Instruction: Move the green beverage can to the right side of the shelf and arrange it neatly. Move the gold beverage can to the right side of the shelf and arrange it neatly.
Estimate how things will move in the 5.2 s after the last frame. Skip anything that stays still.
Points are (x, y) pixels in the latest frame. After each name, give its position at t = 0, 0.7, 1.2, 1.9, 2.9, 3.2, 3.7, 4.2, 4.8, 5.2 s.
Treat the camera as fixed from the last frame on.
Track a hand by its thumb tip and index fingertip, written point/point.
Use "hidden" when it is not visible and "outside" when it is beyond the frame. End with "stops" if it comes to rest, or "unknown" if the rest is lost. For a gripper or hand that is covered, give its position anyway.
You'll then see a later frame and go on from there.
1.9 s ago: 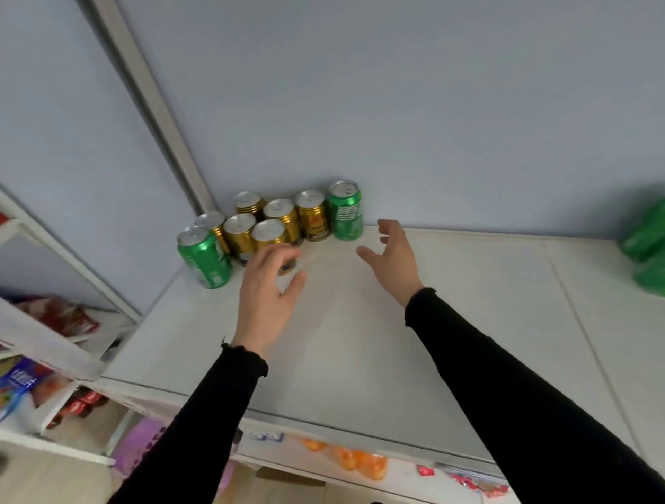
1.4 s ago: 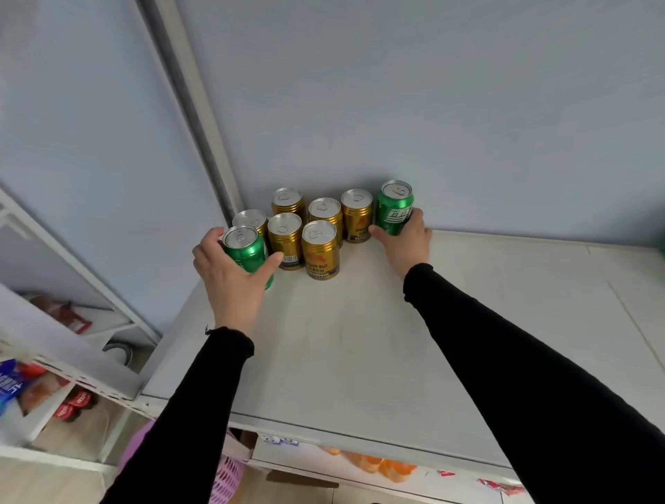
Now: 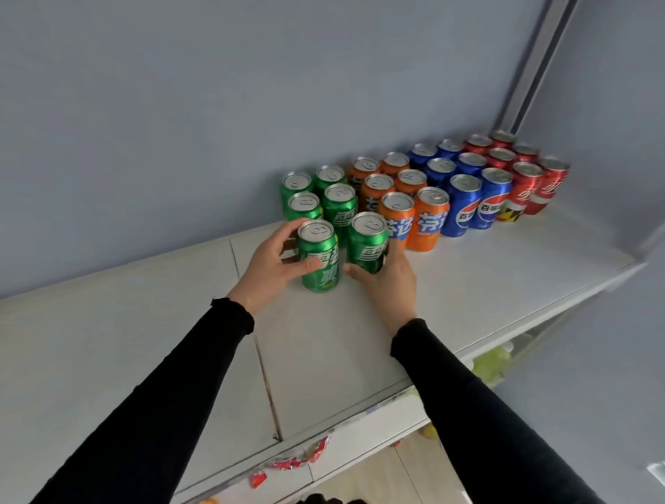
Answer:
gold Red Bull can: outside outside outside outside outside outside (181, 251) (227, 228) stops
gold Red Bull can: outside outside outside outside outside outside (246, 236) (260, 219) (254, 217) (254, 217)
left hand: (323, 261)/(312, 221) (328, 267)/(304, 237) (201, 314)/(186, 290) outside outside outside (191, 261)/(171, 229) (237, 237)/(218, 209) (43, 315)/(28, 290) outside
right hand: (344, 264)/(376, 235) (362, 270)/(376, 258) (228, 304)/(234, 290) outside outside outside/(4, 323) (230, 255)/(259, 231) (245, 239)/(271, 214) (82, 300)/(86, 271) outside

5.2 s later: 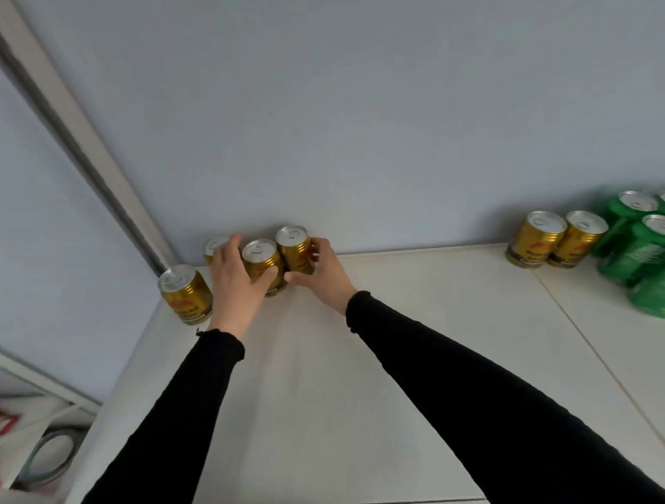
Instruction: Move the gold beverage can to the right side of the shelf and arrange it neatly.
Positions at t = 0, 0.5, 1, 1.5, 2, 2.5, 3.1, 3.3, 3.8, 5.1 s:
gold Red Bull can: (264, 266) (267, 269) (413, 271) (560, 272) (558, 264) (555, 257) stops
gold Red Bull can: (295, 250) (301, 254) (466, 263) (613, 276) (605, 265) (606, 256) stops
gold Red Bull can: (186, 294) (186, 294) (186, 294) (186, 294) (186, 294) (186, 294) (192, 292) (196, 292) (221, 298) (554, 299)
gold Red Bull can: (216, 250) (216, 250) (216, 250) (216, 250) (216, 250) (216, 250) (223, 259) (225, 256) (276, 269) (630, 300)
left hand: (274, 269)/(241, 239) (280, 277)/(257, 252) (432, 278)/(406, 242) (592, 284)/(563, 249) (585, 279)/(545, 236) (387, 311)/(381, 292) (188, 295)/(140, 264) (197, 300)/(170, 269) (228, 306)/(204, 277) (625, 319)/(576, 277)
right hand: (285, 277)/(309, 246) (290, 272)/(310, 248) (452, 279)/(474, 254) (593, 287)/(623, 268) (584, 284)/(630, 258) (422, 307)/(423, 282) (216, 285)/(247, 254) (207, 278)/(239, 250) (255, 284)/(287, 260) (645, 329)/outside

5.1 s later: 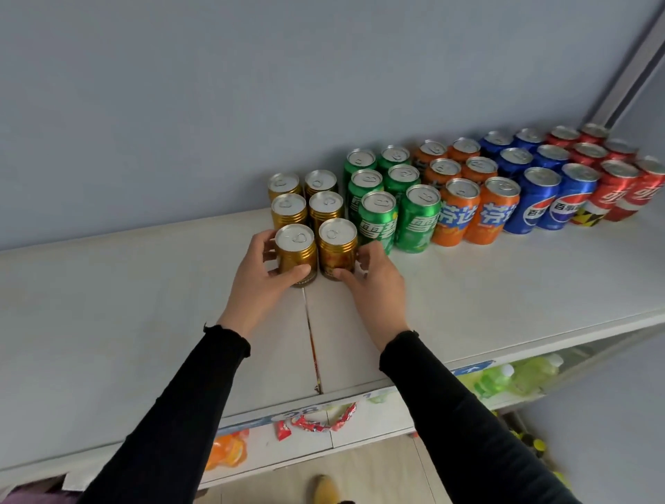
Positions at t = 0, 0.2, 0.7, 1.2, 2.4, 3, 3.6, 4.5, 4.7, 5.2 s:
green Sprite can: (377, 221) (377, 221) (377, 221) (377, 221) (377, 221) (380, 224) (398, 230) (429, 222) stops
green Sprite can: (418, 218) (418, 218) (418, 218) (418, 218) hidden (425, 216) (440, 219) (458, 210) stops
gold Red Bull can: (296, 254) (297, 253) (297, 250) (297, 255) (316, 251) stops
left hand: (308, 264)/(281, 232) (301, 263)/(280, 237) (312, 240)/(287, 211) (314, 244)/(299, 223) (295, 187)/(282, 189) (395, 201)/(385, 175) (404, 220)/(397, 198) (380, 187)/(370, 168) (378, 150)/(361, 137) (370, 167)/(358, 146)
right hand: (335, 271)/(357, 257) (346, 265)/(358, 259) (322, 236)/(341, 215) (323, 245)/(325, 217) (314, 184)/(327, 179) (417, 186)/(412, 175) (425, 216)/(411, 196) (407, 182)/(397, 169) (409, 134)/(405, 130) (392, 161)/(395, 150)

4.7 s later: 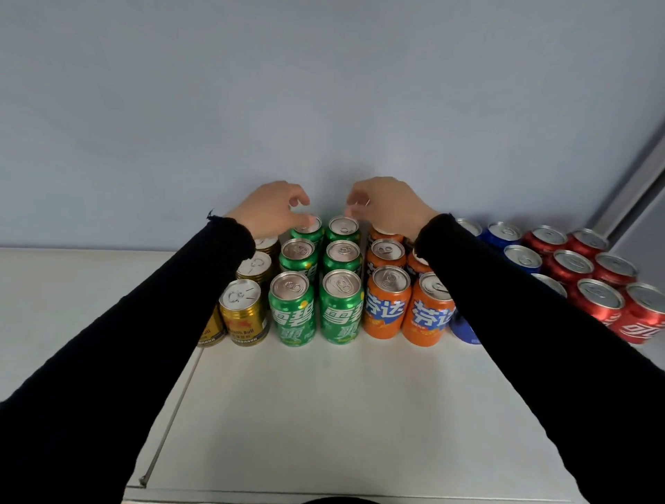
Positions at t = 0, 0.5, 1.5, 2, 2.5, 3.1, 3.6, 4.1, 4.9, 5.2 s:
orange Fanta can: (387, 302) (387, 302) (388, 312) (385, 318) stops
left hand: (315, 220)/(307, 203) (313, 234)/(312, 210) (402, 309)/(409, 284) (402, 256)/(390, 234) (402, 255)/(392, 237) (395, 233)/(371, 230) (439, 235)/(434, 215) (510, 305)/(479, 293) (498, 256)/(471, 242) (487, 265)/(474, 243)
right hand: (347, 210)/(351, 203) (336, 232)/(348, 221) (437, 309)/(416, 277) (417, 260)/(424, 249) (435, 253)/(423, 236) (420, 238)/(418, 227) (513, 236)/(499, 225) (543, 306)/(535, 282) (516, 258)/(528, 252) (516, 266)/(522, 257)

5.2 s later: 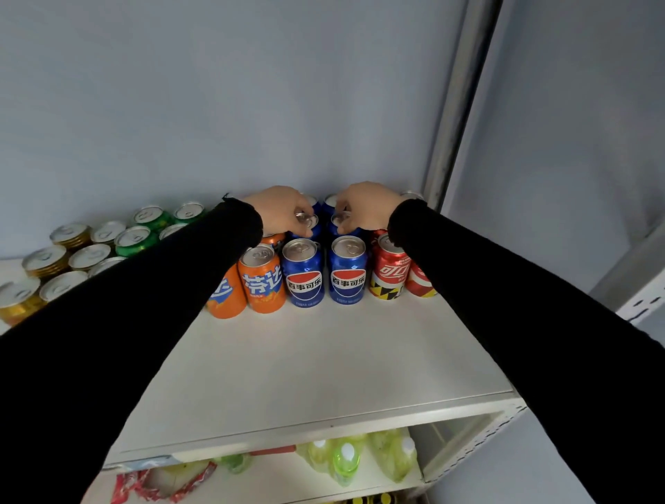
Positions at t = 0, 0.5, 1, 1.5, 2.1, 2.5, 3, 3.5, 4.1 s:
red Coca-Cola can: (421, 281) (421, 281) (421, 281) (421, 281) (421, 281) (421, 281) (421, 281) (426, 266) (428, 268)
left hand: (312, 232)/(309, 214) (315, 203)/(303, 200) (324, 196)/(315, 179) (386, 202)/(376, 201) (392, 200)/(388, 190) (397, 224)/(383, 226) (402, 219)/(389, 211) (411, 255)/(390, 248) (412, 259)/(390, 248)
right hand: (336, 230)/(347, 221) (328, 197)/(342, 190) (351, 184)/(354, 172) (400, 203)/(400, 194) (413, 193)/(425, 199) (406, 224)/(418, 220) (421, 210)/(423, 196) (429, 250)/(425, 233) (427, 252)/(433, 239)

